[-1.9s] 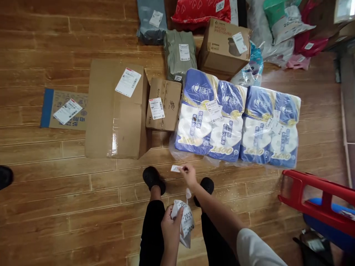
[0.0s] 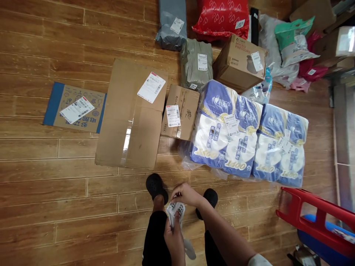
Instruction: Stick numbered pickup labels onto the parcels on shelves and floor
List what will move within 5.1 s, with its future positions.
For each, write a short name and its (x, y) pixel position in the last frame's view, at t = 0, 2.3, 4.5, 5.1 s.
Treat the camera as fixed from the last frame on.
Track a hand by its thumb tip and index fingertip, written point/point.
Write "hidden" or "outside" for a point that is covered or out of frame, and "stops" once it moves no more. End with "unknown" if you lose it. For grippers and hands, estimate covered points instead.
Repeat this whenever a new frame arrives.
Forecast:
strip of white numbered labels: (175, 214) (156, 232) (104, 223) (22, 222)
left hand: (176, 212)/(175, 209) (149, 222)/(155, 226) (109, 212)/(108, 220) (26, 216)/(31, 225)
right hand: (172, 202)/(171, 202) (156, 222)/(156, 215) (133, 163)/(134, 164) (33, 202)/(43, 199)

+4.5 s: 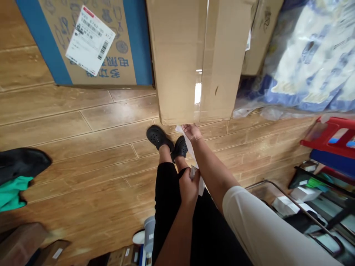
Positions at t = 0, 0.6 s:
strip of white numbered labels: (197, 178) (166, 202)
left hand: (199, 170)/(197, 175) (165, 196)/(168, 200)
right hand: (187, 121)/(189, 122) (170, 183)/(166, 176)

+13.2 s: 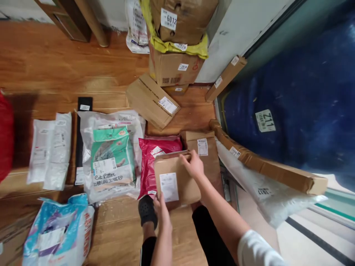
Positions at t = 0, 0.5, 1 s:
small brown cardboard box with white label: (176, 180) (207, 158) (205, 155)
right hand: (183, 155)/(189, 155) (213, 140)/(220, 134) (212, 138)/(219, 132)

